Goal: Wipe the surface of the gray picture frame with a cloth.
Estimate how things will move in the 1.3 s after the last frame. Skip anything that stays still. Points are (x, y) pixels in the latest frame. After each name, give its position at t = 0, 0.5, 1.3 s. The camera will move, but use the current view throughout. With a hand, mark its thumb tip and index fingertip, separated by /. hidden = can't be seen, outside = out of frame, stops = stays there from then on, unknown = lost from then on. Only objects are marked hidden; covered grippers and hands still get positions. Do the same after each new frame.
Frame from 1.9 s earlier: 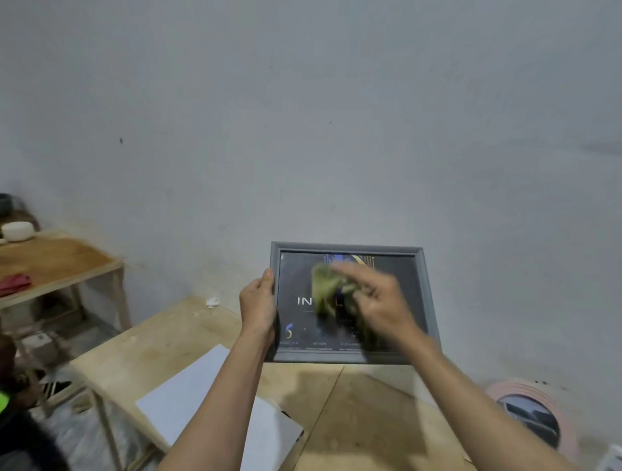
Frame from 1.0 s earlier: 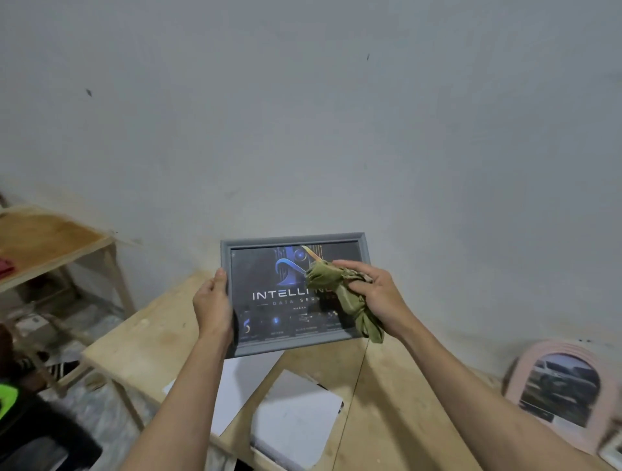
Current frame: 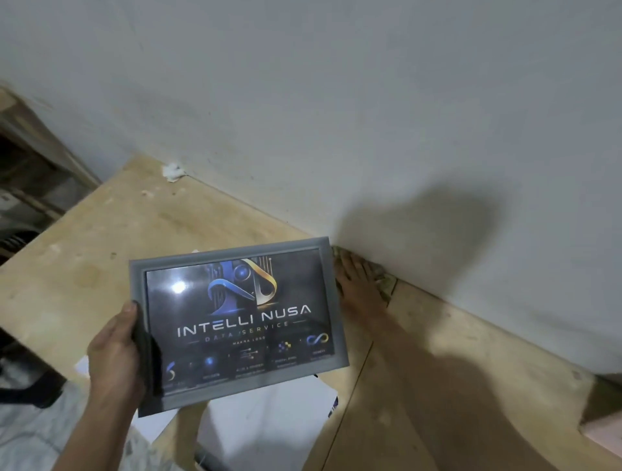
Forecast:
gray rectangular picture frame: (241, 324) (272, 358) (564, 415)
left hand: (136, 299)/(146, 316) (159, 311)/(175, 327) (430, 342)/(436, 342)
right hand: (335, 280)/(334, 259) (385, 324)/(374, 341) outside

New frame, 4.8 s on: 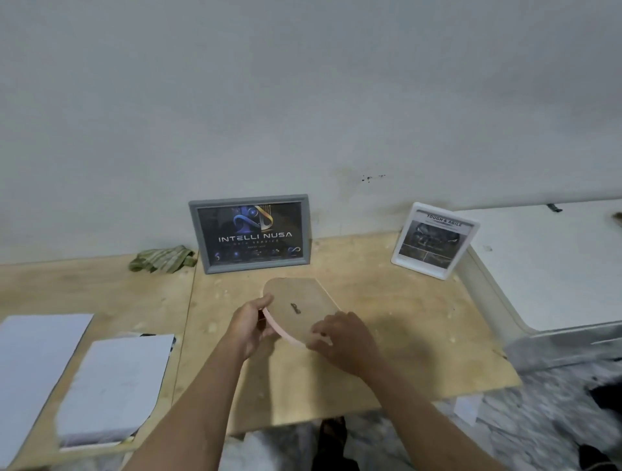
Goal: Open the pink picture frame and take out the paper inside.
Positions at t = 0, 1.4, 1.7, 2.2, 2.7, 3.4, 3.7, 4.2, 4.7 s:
pink arched picture frame: (303, 312) (289, 377) (283, 380) (288, 383) stops
brown arched backing board: (303, 308) (285, 376) (268, 380) (293, 373) (410, 349) (424, 355) stops
arched brochure page with dashboard and white car pictures: hidden hidden (325, 355) (303, 364) (282, 373) (282, 373) (298, 374) stops
left hand: (273, 299)/(279, 303) (236, 362)/(239, 362) (214, 369)/(220, 369) (239, 359)/(243, 357) (356, 351)/(364, 331) (358, 337)/(364, 329) (277, 350)/(271, 354) (248, 380)/(245, 380) (240, 385)/(249, 385)
right hand: (311, 337)/(313, 330) (327, 391)/(340, 363) (330, 393)/(336, 371) (351, 362)/(344, 373) (469, 350)/(464, 347) (456, 347)/(450, 353) (356, 365)/(359, 370) (337, 374)/(336, 376) (339, 365)/(335, 367)

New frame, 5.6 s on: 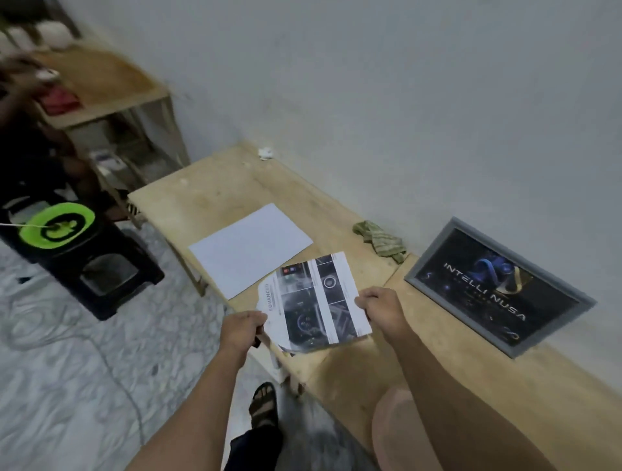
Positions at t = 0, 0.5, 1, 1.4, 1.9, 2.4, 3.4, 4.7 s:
arched brochure page with dashboard and white car pictures: (314, 303) (251, 247) (240, 249) stops
arched dark pickup truck picture with white back: (293, 305) (293, 305) (293, 305) (291, 308) (302, 304) (416, 393) (446, 450) outside
left hand: (264, 319)/(266, 321) (214, 263)/(213, 264) (226, 285)/(229, 294) (254, 321)/(247, 321) (255, 313)/(256, 314) (364, 356)/(369, 355) (393, 393)/(405, 394) outside
right hand: (356, 302)/(356, 302) (283, 228)/(284, 229) (305, 253)/(303, 255) (313, 294)/(322, 289) (336, 294)/(342, 294) (463, 412)/(462, 415) outside outside

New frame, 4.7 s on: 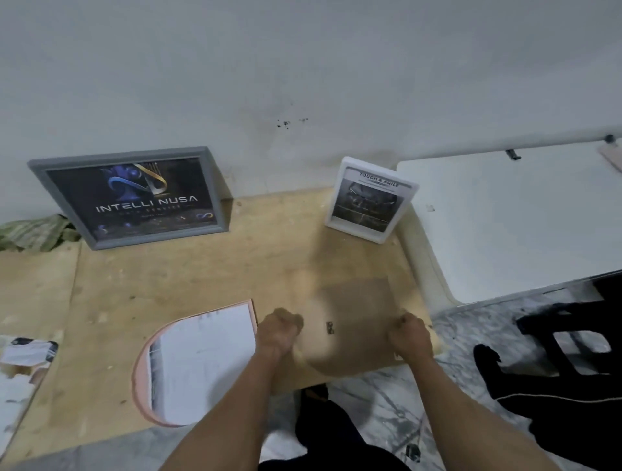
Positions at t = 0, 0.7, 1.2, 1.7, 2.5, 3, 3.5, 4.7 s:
pink arched picture frame: (197, 365) (197, 365) (197, 365) (218, 358) (215, 347) (210, 329) (208, 313) (133, 268)
brown arched backing board: (348, 325) (250, 328) (193, 374) (189, 375) (183, 366) (174, 352) (165, 341) hidden
arched dark pickup truck picture with white back: (202, 364) (202, 364) hidden hidden hidden hidden hidden (50, 301)
left hand: (297, 319)/(294, 331) (186, 345)/(189, 334) (130, 383)/(129, 381) (130, 383)/(125, 382) (129, 392)/(132, 380) (144, 386)/(128, 349) (112, 354)/(106, 335) (7, 305)/(26, 310)
right hand: (394, 330)/(399, 323) (312, 317)/(307, 316) (265, 359)/(259, 357) (259, 362)/(253, 355) (235, 347)/(237, 345) (220, 383)/(236, 353) (221, 308)/(224, 320) (134, 253)/(143, 282)

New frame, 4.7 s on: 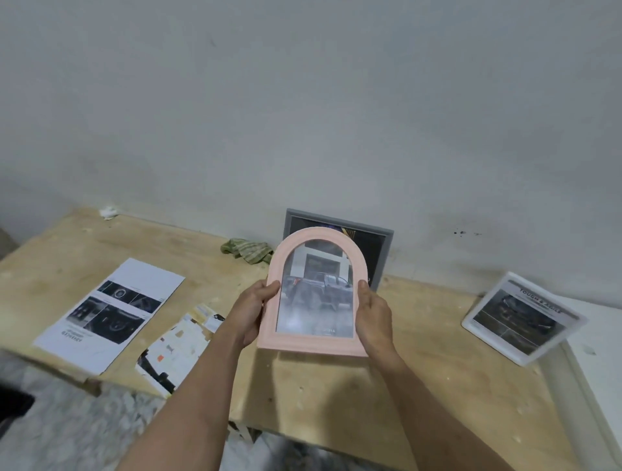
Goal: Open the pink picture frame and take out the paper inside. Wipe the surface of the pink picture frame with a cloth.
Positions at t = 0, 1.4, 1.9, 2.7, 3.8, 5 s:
green striped cloth: (248, 251) (232, 244) (311, 317) (342, 380) (332, 371) (306, 307)
pink arched picture frame: (315, 293) (173, 272) (225, 307) (269, 358) (264, 355) (304, 257)
arched dark pickup truck picture with white back: (316, 289) (177, 275) (228, 308) (269, 355) (262, 353) (305, 253)
left hand: (280, 283)/(282, 291) (148, 280)/(155, 280) (198, 307)/(204, 309) (236, 350)/(241, 349) (228, 348)/(234, 352) (269, 253)/(272, 258)
right hand: (364, 279)/(349, 302) (241, 245)/(241, 248) (313, 316)/(317, 316) (357, 355)/(355, 364) (335, 364)/(341, 352) (320, 321)/(292, 277)

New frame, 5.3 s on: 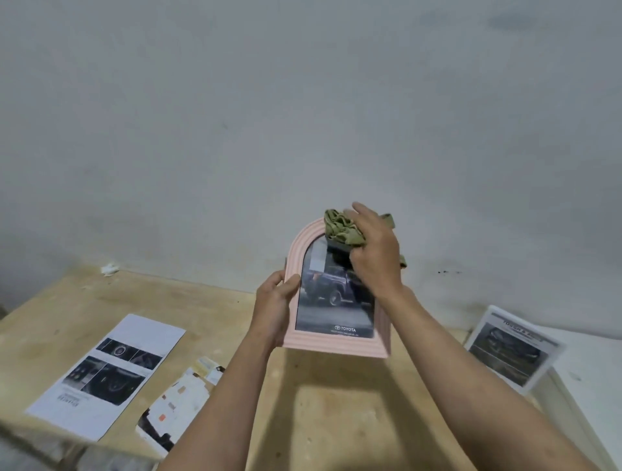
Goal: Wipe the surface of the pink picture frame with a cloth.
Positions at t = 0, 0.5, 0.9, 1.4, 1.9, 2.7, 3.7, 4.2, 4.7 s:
green striped cloth: (348, 228) (318, 264) (307, 230) (343, 279) (387, 171) (381, 135) (396, 154) (293, 208) (318, 237)
pink arched picture frame: (337, 289) (314, 248) (333, 216) (329, 217) (351, 212) (355, 213) (372, 234) (371, 224) (370, 213)
arched dark pickup truck picture with white back: (336, 287) (314, 245) (333, 212) (328, 214) (351, 209) (354, 210) (371, 232) (370, 221) (369, 209)
left hand: (299, 279)/(305, 279) (270, 242)/(279, 246) (285, 214)/(290, 213) (276, 198)/(286, 218) (294, 195)/(311, 213) (299, 192)/(306, 211) (315, 188)/(327, 210) unknown
right hand: (365, 254)/(348, 216) (325, 266)/(303, 253) (316, 256)/(283, 205) (373, 305)/(322, 282) (404, 197)/(372, 155) (401, 180)/(384, 112) (376, 171)/(351, 115) (299, 245)/(254, 206) (330, 269)/(290, 237)

